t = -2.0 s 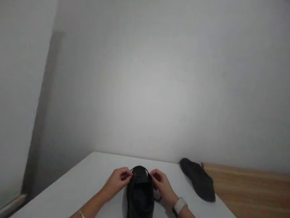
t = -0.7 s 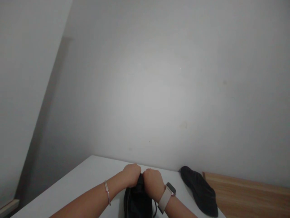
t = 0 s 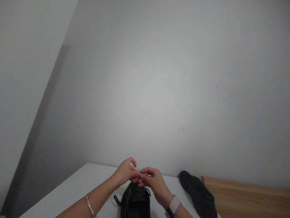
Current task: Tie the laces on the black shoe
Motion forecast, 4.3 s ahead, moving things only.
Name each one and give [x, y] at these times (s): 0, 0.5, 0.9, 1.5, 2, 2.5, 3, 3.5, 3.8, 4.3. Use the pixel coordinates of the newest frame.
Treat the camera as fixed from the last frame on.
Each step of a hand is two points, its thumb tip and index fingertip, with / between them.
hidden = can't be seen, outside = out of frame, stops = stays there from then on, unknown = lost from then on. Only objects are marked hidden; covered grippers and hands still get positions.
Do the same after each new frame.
black shoelace: [139, 183] [140, 182] [137, 186] [130, 186] [132, 182] [140, 176] [143, 172] [147, 164] [150, 159] [147, 159]
left hand: [142, 173]/[137, 167] [122, 209]/[113, 210] [123, 209]/[120, 208] [116, 165]/[119, 165] [126, 160]/[119, 172] [132, 163]/[137, 161] [140, 160]/[141, 156] [139, 178]/[141, 174] [143, 180]/[143, 179] [145, 205]/[147, 190]
right hand: [139, 174]/[140, 174] [138, 175]/[141, 175] [138, 177]/[140, 176] [140, 176]/[142, 175] [144, 172]/[145, 171] [147, 167]/[147, 167] [148, 164]/[149, 164] [157, 140]/[158, 140] [163, 130]/[164, 130] [159, 128]/[159, 128]

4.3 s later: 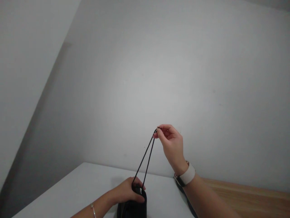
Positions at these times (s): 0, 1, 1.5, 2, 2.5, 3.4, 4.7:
black shoelace: [146, 159] [145, 158] [144, 168] [145, 162] [135, 187] [133, 194] [134, 193]
left hand: [142, 204]/[144, 190] [139, 174]/[139, 166] [152, 145]/[150, 146] [155, 138]/[157, 141] [97, 149]/[100, 148] [120, 195]/[123, 196] [122, 195]/[126, 198]
right hand: [158, 129]/[159, 129] [157, 125]/[158, 124] [153, 129]/[154, 128] [159, 129]/[160, 129] [189, 160]/[190, 163] [144, 192]/[145, 196] [144, 193]/[144, 196]

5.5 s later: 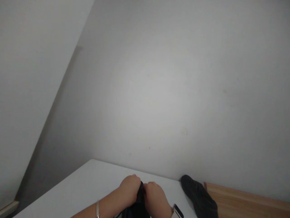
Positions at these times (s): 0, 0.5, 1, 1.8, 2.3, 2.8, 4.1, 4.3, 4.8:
black shoelace: [141, 191] [147, 184] [148, 185] [141, 196] [142, 196] [149, 192] [139, 194] stops
left hand: [134, 194]/[138, 193] [146, 166]/[148, 166] [144, 147]/[143, 149] [136, 191]/[133, 193] [137, 189]/[135, 191] [147, 173]/[143, 193] [127, 184]/[125, 189] [130, 194]/[130, 198] [130, 194]/[132, 197]
right hand: [148, 191]/[143, 194] [148, 168]/[147, 171] [167, 147]/[165, 151] [149, 193]/[153, 200] [151, 194]/[151, 203] [146, 180]/[144, 193] [154, 193]/[155, 196] [151, 197]/[152, 201] [150, 197]/[150, 200]

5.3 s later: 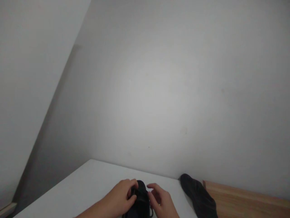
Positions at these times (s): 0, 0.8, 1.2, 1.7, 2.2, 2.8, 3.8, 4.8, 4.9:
black shoelace: [141, 196] [143, 181] [146, 180] [146, 179] [145, 186] [141, 192] [140, 195] [146, 189] [147, 187]
left hand: [134, 196]/[138, 193] [142, 162]/[143, 167] [152, 162]/[149, 165] [155, 166]/[152, 167] [144, 168]/[145, 171] [131, 184]/[131, 186] [129, 196]/[131, 200] [140, 183]/[143, 185] [143, 178]/[145, 180]
right hand: [147, 193]/[144, 190] [152, 162]/[150, 167] [152, 161]/[151, 164] [148, 174]/[147, 178] [161, 171]/[158, 171] [157, 190]/[156, 191] [152, 199]/[149, 201] [150, 181]/[148, 183] [151, 173]/[150, 176]

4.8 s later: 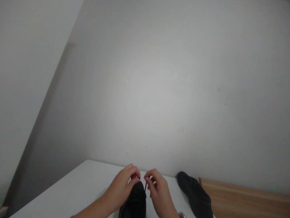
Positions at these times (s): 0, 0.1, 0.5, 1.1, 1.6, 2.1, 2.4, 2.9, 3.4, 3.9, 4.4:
black shoelace: [143, 188] [143, 186] [141, 187] [141, 186] [142, 193] [143, 192] [144, 193] [144, 194] [145, 200] [143, 195] [141, 194]
left hand: [137, 182]/[140, 184] [140, 177]/[142, 179] [144, 179]/[144, 177] [146, 193]/[147, 198] [139, 195]/[144, 197] [134, 194]/[137, 201] [140, 193]/[138, 193] [145, 194]/[145, 197] [142, 200]/[141, 197] [135, 200]/[141, 200] [137, 193]/[139, 199]
right hand: [147, 180]/[144, 182] [147, 172]/[146, 174] [142, 179]/[141, 182] [141, 180]/[138, 181] [141, 188]/[139, 193] [149, 187]/[149, 191] [150, 187]/[150, 191] [143, 190]/[143, 188] [150, 204]/[146, 205] [143, 191]/[140, 194] [144, 191]/[141, 194]

